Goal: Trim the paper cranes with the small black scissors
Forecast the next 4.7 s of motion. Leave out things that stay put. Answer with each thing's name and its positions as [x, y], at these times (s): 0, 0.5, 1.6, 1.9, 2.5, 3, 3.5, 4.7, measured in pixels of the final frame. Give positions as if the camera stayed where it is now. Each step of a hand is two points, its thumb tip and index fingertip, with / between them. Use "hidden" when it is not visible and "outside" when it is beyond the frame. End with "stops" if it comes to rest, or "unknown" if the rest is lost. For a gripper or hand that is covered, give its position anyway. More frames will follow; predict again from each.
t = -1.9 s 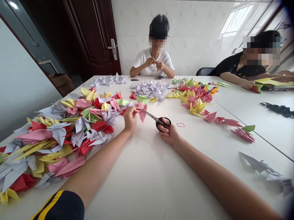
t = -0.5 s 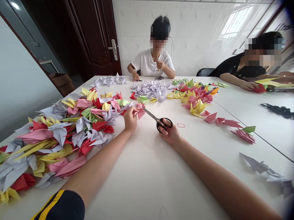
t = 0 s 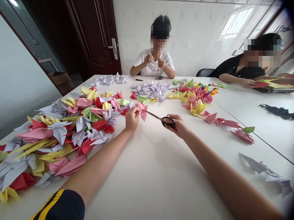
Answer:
small black scissors: [163, 120] [168, 121] [174, 125] [173, 126] [171, 126] [169, 122] [166, 120] [166, 120]
pink paper crane: [142, 111] [143, 115] [152, 126] [151, 128] [151, 127] [150, 121] [151, 115] [147, 115]
left hand: [137, 113]/[141, 113] [140, 115]/[144, 115] [149, 121]/[153, 124] [154, 123]/[153, 126] [155, 125]/[153, 126] [147, 118]/[149, 114] [154, 119]/[151, 114] [146, 110]/[145, 113]
right hand: [163, 119]/[169, 122] [168, 120]/[174, 123] [173, 123]/[180, 126] [173, 125]/[180, 127] [172, 123]/[178, 126] [171, 120]/[175, 123] [168, 117]/[171, 120] [169, 118]/[171, 123]

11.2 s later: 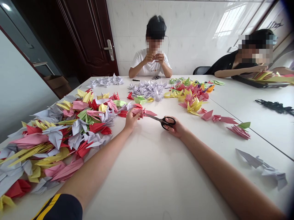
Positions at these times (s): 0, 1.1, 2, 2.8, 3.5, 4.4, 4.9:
small black scissors: [162, 121] [163, 114] [160, 116] [159, 117] [159, 116] [158, 118] [157, 118]
pink paper crane: [144, 113] [146, 117] [152, 121] [152, 121] [149, 118] [153, 121] [152, 123]
left hand: [143, 111]/[141, 113] [145, 116]/[144, 113] [151, 118]/[150, 119] [154, 122]/[154, 120] [152, 121]/[150, 120] [156, 127]/[155, 123] [155, 123]/[150, 126]
right hand: [165, 119]/[168, 124] [158, 122]/[160, 115] [155, 123]/[158, 118] [157, 123]/[158, 119] [154, 124]/[157, 118] [155, 125]/[158, 120] [152, 125]/[157, 121]

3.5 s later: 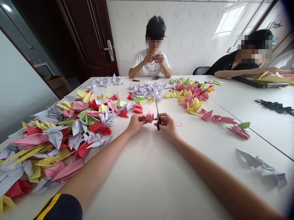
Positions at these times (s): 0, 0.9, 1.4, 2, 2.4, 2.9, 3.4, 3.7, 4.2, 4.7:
small black scissors: [158, 116] [157, 118] [157, 119] [159, 122] [158, 123] [158, 122] [173, 112] [162, 116] [159, 118] [159, 118]
pink paper crane: [149, 118] [152, 121] [152, 123] [139, 110] [139, 110] [140, 108] [162, 106] [177, 105] stops
left hand: [152, 121]/[150, 120] [156, 127]/[154, 123] [155, 123]/[150, 126] [140, 110]/[140, 112] [140, 110]/[140, 111] [139, 108]/[139, 111] [138, 108]/[139, 110] [143, 113]/[143, 114] [131, 115]/[131, 109] [129, 116]/[127, 112]
right hand: [154, 124]/[157, 118] [155, 126]/[158, 120] [152, 126]/[157, 121] [159, 126]/[164, 124] [158, 127]/[163, 126] [159, 126]/[163, 124] [173, 109]/[176, 114] [160, 119]/[164, 117] [158, 120]/[162, 120] [158, 121]/[161, 120]

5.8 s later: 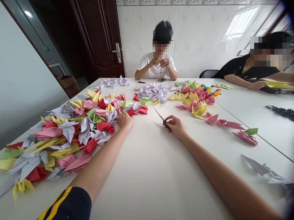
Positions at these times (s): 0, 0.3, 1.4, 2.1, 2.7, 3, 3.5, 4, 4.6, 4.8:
small black scissors: [164, 120] [163, 120] [164, 119] [167, 117] [166, 118] [163, 119] [167, 118] [172, 116] [159, 122] [161, 121]
pink paper crane: hidden hidden hidden [143, 115] [149, 126] [152, 126] [154, 124] [157, 122] [150, 122] [151, 123]
left hand: [133, 116]/[125, 111] [132, 116]/[127, 112] [132, 113]/[127, 109] [141, 110]/[141, 110] [150, 125]/[149, 119] [153, 127]/[152, 118] [153, 126]/[151, 118] [157, 129]/[157, 124] [152, 123]/[152, 121] [154, 126]/[152, 120]
right hand: [162, 123]/[165, 122] [162, 123]/[165, 122] [163, 121]/[165, 121] [166, 121]/[167, 118] [163, 123]/[163, 120] [157, 124]/[160, 123] [160, 122]/[164, 121] [164, 120]/[168, 118] [154, 127]/[158, 125] [155, 126]/[159, 125]

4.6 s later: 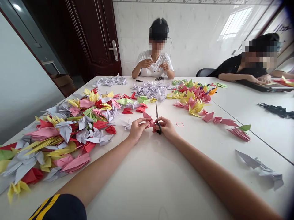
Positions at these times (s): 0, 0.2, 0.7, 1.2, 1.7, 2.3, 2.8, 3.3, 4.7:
small black scissors: [158, 120] [159, 119] [159, 119] [158, 119] [161, 118] [160, 117] [157, 121] [152, 127] [152, 128]
pink paper crane: [148, 120] [149, 122] [151, 122] [150, 125] [150, 124] [149, 124] [145, 122] [139, 118] [138, 118]
left hand: [151, 121]/[150, 120] [152, 124]/[150, 119] [152, 125]/[152, 118] [154, 126]/[151, 119] [154, 129]/[153, 120] [151, 125]/[150, 127] [145, 122]/[146, 123] [137, 119]/[138, 114] [139, 119]/[136, 114]
right hand: [152, 125]/[156, 123] [153, 124]/[157, 123] [153, 125]/[156, 123] [154, 125]/[156, 122] [156, 125]/[158, 119] [156, 122]/[159, 119] [157, 124]/[158, 123] [151, 130]/[153, 128] [151, 132]/[153, 129]

